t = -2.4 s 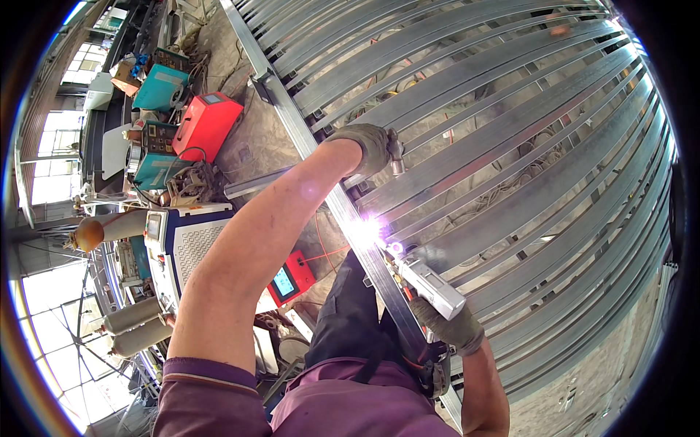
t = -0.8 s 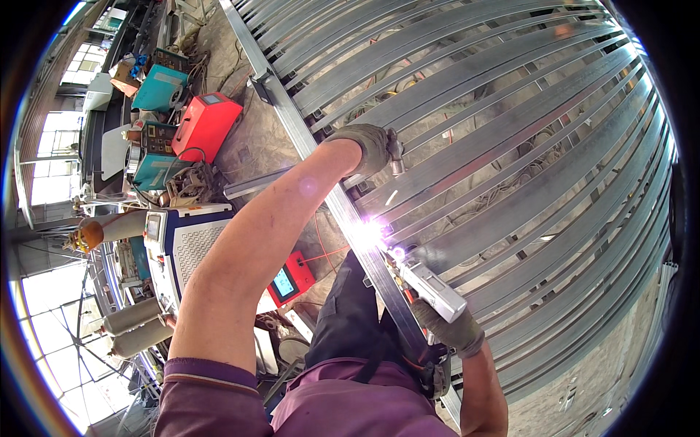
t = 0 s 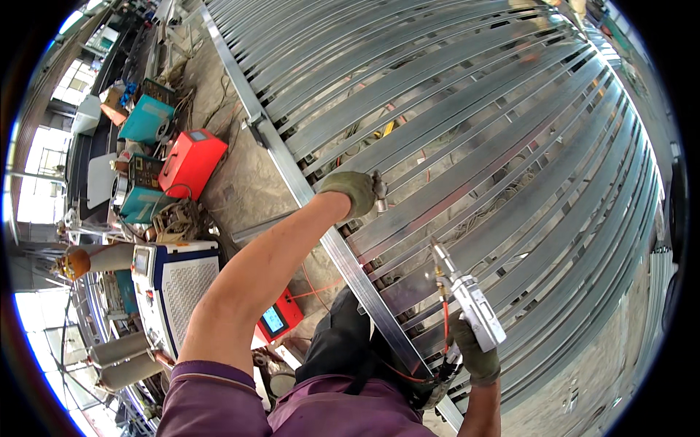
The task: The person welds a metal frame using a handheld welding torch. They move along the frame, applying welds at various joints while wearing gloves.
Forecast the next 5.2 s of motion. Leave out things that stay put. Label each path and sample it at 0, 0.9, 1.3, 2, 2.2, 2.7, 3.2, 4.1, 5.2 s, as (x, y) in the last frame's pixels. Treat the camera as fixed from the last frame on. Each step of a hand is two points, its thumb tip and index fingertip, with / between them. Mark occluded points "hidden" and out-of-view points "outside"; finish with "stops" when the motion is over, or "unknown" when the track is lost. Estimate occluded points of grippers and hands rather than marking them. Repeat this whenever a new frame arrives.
silver handheld welding torch: (470, 299) (523, 356) (561, 372) (528, 360) (526, 358) (528, 351) (501, 365) (569, 422) (471, 321)
small steel hammer: (378, 191) (333, 227) (383, 277) (381, 270) (379, 271) (389, 268) (401, 285) (345, 336) (364, 238)
left hand: (377, 198)/(363, 192) (345, 237)/(338, 234) (383, 286)/(375, 280) (384, 282)/(371, 277) (381, 283)/(371, 278) (391, 279)/(376, 278) (404, 294)/(391, 285) (350, 342)/(343, 338) (372, 252)/(364, 250)
right hand: (452, 327)/(452, 326) (493, 364)/(498, 357) (537, 380)/(534, 375) (510, 368)/(506, 365) (506, 367)/(505, 363) (511, 359)/(503, 360) (477, 376)/(476, 372) (568, 428)/(565, 425) (463, 348)/(462, 328)

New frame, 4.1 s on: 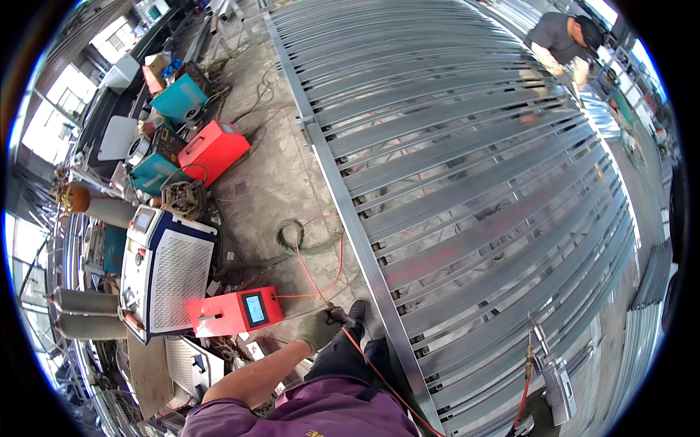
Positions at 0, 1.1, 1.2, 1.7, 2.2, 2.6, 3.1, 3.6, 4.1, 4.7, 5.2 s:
silver handheld welding torch: (555, 379) (456, 293) (454, 288) (439, 291) (426, 293) (410, 304) (420, 295) (417, 296) (420, 292) (420, 286) (419, 286)
small steel hammer: (338, 316) (379, 220) (402, 213) (436, 233) stops
left hand: (341, 321)/(334, 319) (384, 230)/(376, 232) (398, 221)/(395, 221) (431, 236)/(424, 235) (434, 233)/(425, 233) (436, 232)/(428, 232) (435, 230)/(429, 231) (436, 230)/(431, 230) (435, 232)/(432, 230) (434, 232)/(427, 230) (435, 232)/(426, 232)
right hand: (556, 383)/(551, 385) (451, 311)/(448, 301) (448, 307)/(446, 296) (430, 305)/(427, 300) (415, 309)/(416, 299) (400, 321)/(404, 310) (408, 312)/(412, 301) (406, 312)/(412, 303) (408, 309)/(412, 298) (410, 301)/(409, 290) (409, 302)/(408, 291)

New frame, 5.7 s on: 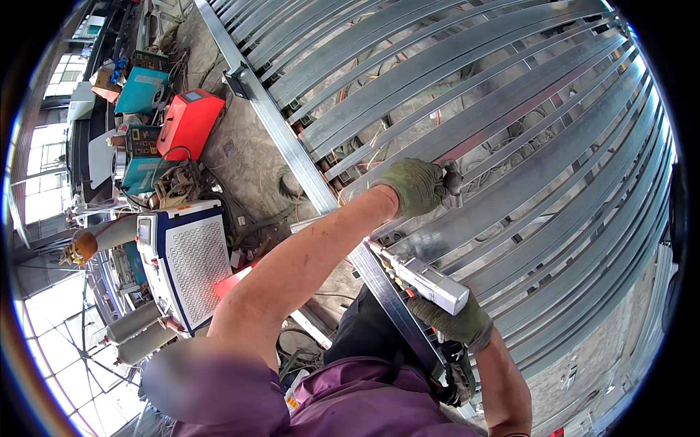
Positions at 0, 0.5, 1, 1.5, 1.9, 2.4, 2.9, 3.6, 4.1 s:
silver handheld welding torch: (428, 282) (429, 285) (430, 287) (435, 292) (452, 303) (469, 313) (441, 301) (435, 298) (435, 298)
small steel hammer: (451, 181) (451, 181) (451, 180) (451, 180) (447, 180) (456, 203) stops
left hand: (446, 188)/(435, 187) (446, 187)/(435, 185) (446, 186)/(436, 184) (443, 185)/(433, 183) (447, 184)/(434, 183) (452, 210)/(442, 205) stops
right hand: (412, 311)/(413, 287) (412, 314)/(414, 290) (416, 314)/(417, 293) (416, 315)/(418, 293) (432, 326)/(436, 306) (451, 338)/(452, 325) (426, 328)/(428, 302) (421, 323)/(421, 301) (422, 325)/(421, 301)

